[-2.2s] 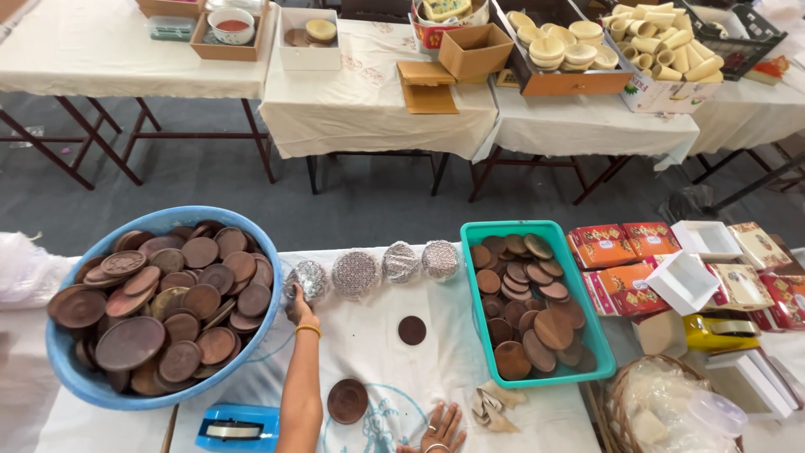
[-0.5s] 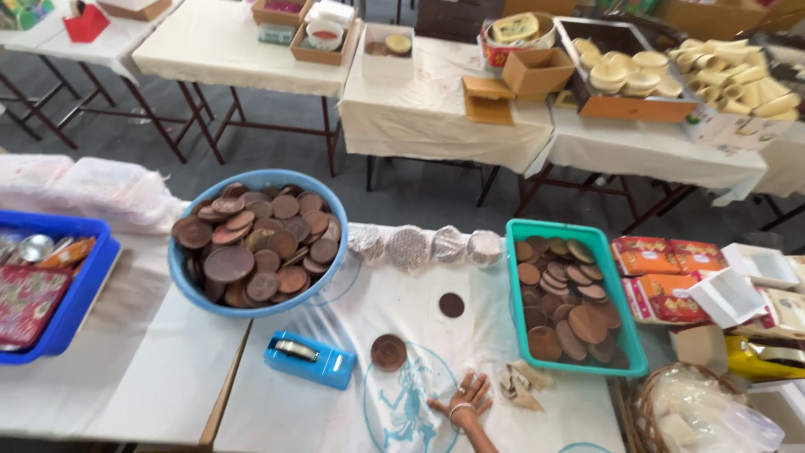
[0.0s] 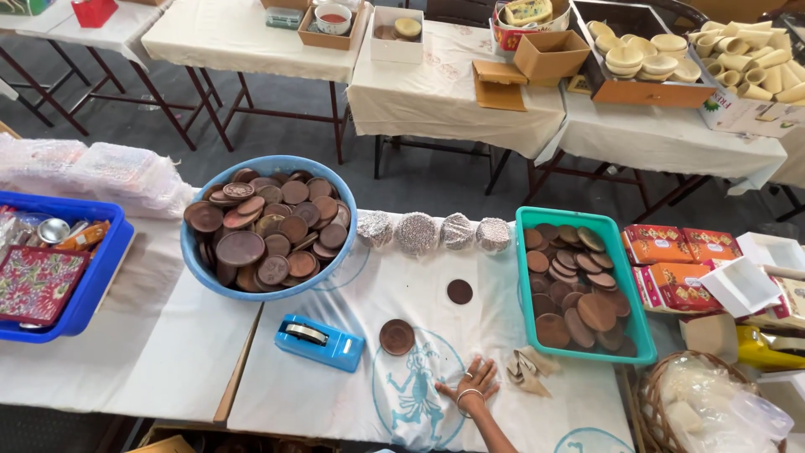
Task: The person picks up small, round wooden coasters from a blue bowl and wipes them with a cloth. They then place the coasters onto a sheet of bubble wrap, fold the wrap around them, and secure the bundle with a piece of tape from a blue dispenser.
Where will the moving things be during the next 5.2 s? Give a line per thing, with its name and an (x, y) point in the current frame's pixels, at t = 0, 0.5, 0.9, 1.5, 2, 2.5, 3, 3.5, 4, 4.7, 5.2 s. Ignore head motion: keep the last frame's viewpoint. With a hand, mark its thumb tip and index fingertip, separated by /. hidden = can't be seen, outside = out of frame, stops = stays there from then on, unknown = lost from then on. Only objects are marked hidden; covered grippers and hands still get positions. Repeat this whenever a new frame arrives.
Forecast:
brown wooden cup: hidden hidden (448, 313) (449, 317) (457, 322) (469, 314) (465, 315) (464, 343) (467, 354) (471, 338) (478, 356)
beige wiping cloth: (531, 370) (531, 370) (531, 370) (535, 354) (538, 356) (483, 318) (484, 297) (474, 336) (477, 346) (495, 342) (493, 351)
right hand: (432, 386)/(483, 356) (436, 388)/(483, 356) (458, 399)/(484, 359) (500, 361)/(516, 341) (508, 363)/(524, 346) (469, 332)/(477, 319) (473, 298)/(473, 291) (483, 325)/(470, 323) (483, 333)/(478, 330) (484, 331)/(495, 321) (493, 316)/(471, 320)

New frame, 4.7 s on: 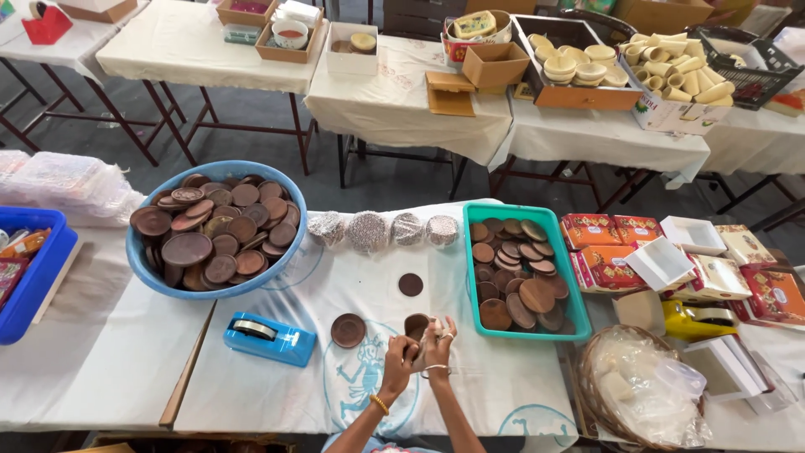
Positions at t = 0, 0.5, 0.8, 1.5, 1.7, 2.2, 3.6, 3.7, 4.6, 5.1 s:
brown wooden cup: (416, 333) (421, 350) (418, 345) (411, 343) (400, 338) (393, 326) (392, 324) (394, 324) (410, 321) (412, 329)
beige wiping cloth: (435, 335) (436, 345) (437, 350) (423, 342) (413, 328) (400, 344) (397, 335) (402, 324) (412, 328) (416, 332)
left hand: (414, 342)/(413, 344) (417, 346)/(416, 349) (399, 328)/(407, 336) (416, 349)/(413, 344) (407, 348)/(410, 336) (390, 333)/(398, 333) (386, 324)/(395, 321) (392, 327)/(399, 325) (405, 323)/(413, 325) (413, 333)/(416, 329)
right hand: (429, 326)/(442, 317) (440, 312)/(421, 318) (443, 323)/(421, 328) (426, 319)/(416, 316) (409, 320)/(411, 312) (404, 322)/(409, 309) (400, 314)/(406, 305) (394, 312)/(409, 299) (425, 305)/(423, 290) (426, 305)/(422, 295)

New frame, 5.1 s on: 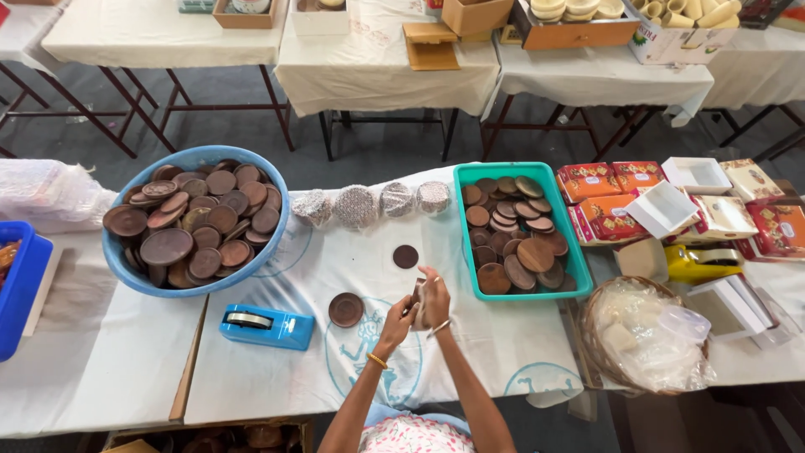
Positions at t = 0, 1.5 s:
right hand: (429, 278)/(424, 267) (418, 263)/(401, 280)

